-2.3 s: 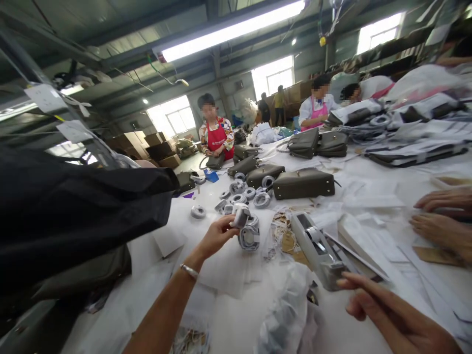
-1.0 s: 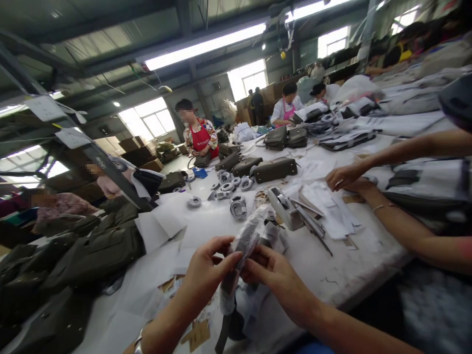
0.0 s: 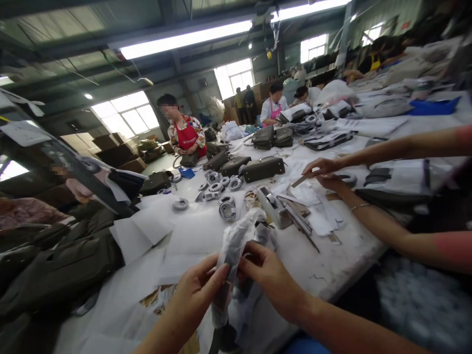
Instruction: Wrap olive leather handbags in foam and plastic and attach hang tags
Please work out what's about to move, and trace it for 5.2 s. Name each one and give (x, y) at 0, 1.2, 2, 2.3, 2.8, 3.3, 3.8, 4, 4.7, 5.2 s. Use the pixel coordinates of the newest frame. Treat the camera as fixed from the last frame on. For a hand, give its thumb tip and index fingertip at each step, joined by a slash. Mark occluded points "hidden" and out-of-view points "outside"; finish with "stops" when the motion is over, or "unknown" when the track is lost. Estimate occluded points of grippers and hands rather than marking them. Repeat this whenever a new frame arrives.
olive handbag wrapped in foam and plastic: (240, 275) (248, 250) (243, 264) (244, 263) (245, 260) (245, 259) (246, 254) (249, 252) (247, 255) (250, 246)
brown and white cardboard strip: hidden (289, 191) (255, 237) (257, 239) (234, 238) (222, 232) (221, 234) (228, 243) (242, 255) (238, 249)
left hand: (231, 265)/(239, 263) (229, 236)/(230, 236) (227, 242)/(228, 234) (230, 243)/(232, 235) (236, 244)/(238, 234) (236, 248)/(239, 233) (230, 244)/(200, 230) (233, 244)/(202, 227) (234, 249)/(211, 227) (236, 256)/(225, 235)
right hand: (234, 259)/(229, 257) (297, 196)/(293, 200) (265, 239)/(260, 238) (256, 239)/(250, 240) (248, 241)/(241, 239) (246, 247)/(234, 243) (242, 246)/(231, 238) (241, 246)/(231, 239) (245, 259)/(235, 248) (241, 249)/(238, 243)

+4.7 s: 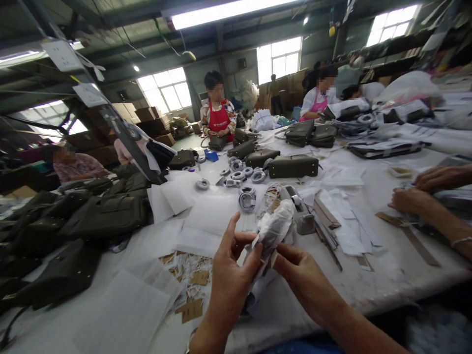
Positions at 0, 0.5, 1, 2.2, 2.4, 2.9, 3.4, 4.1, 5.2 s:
olive handbag wrapped in foam and plastic: (267, 251) (272, 243) (268, 251) (271, 247) (270, 246) (268, 244) stops
brown and white cardboard strip: (265, 251) (263, 243) (256, 250) (254, 244) (251, 243) (248, 239) (248, 236) (254, 232) (258, 237)
left hand: (259, 243)/(237, 214) (261, 250)/(251, 226) (249, 245)/(251, 236) (261, 249)/(253, 232) (256, 246)/(246, 231) (255, 244)/(244, 229) (254, 241)/(245, 226) (260, 239)/(252, 222) (259, 247)/(255, 229)
right hand: (270, 255)/(258, 241) (267, 245)/(262, 237) (259, 254)/(257, 247) (264, 247)/(257, 238) (277, 238)/(269, 235) (307, 198)/(305, 208) (308, 222)/(310, 226) (262, 238)/(263, 244) (267, 241)/(259, 241)

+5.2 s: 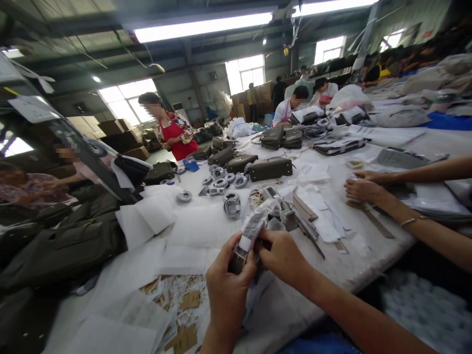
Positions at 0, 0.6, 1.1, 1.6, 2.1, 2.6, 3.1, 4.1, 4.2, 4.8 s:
olive handbag wrapped in foam and plastic: (256, 246) (258, 253) (260, 259) (260, 259) (260, 259) (260, 259) (260, 259) (261, 264) stops
brown and white cardboard strip: (246, 243) (255, 242) (263, 242) (263, 242) (263, 242) (263, 242) (262, 244) (260, 249) (256, 248) (248, 255)
hang tag with string: hidden hidden hidden hidden (190, 295) (178, 263) (210, 270) hidden hidden (267, 294)
left hand: (247, 253)/(242, 235) (219, 279)/(211, 256) (198, 281)/(196, 281) (187, 260)/(188, 262) (202, 284)/(200, 278) (176, 245)/(178, 246) (200, 223)/(205, 217) (248, 287)/(253, 272) (248, 292)/(255, 280) (222, 282)/(224, 285)

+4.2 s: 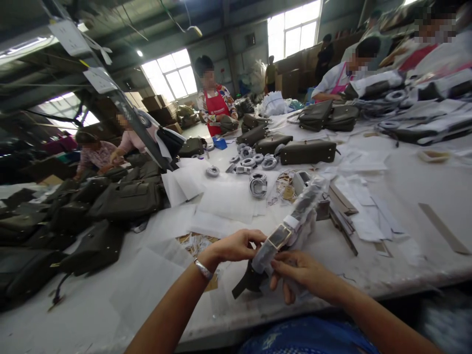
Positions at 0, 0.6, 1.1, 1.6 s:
hang tag with string: hidden (290, 269) (264, 267) (256, 250)
left hand: (271, 262)/(278, 254) (247, 248)/(248, 251) (249, 247)/(255, 241) (265, 259)/(265, 246)
right hand: (272, 262)/(262, 269) (291, 276)/(277, 265) (271, 273)/(261, 269) (266, 257)/(256, 255)

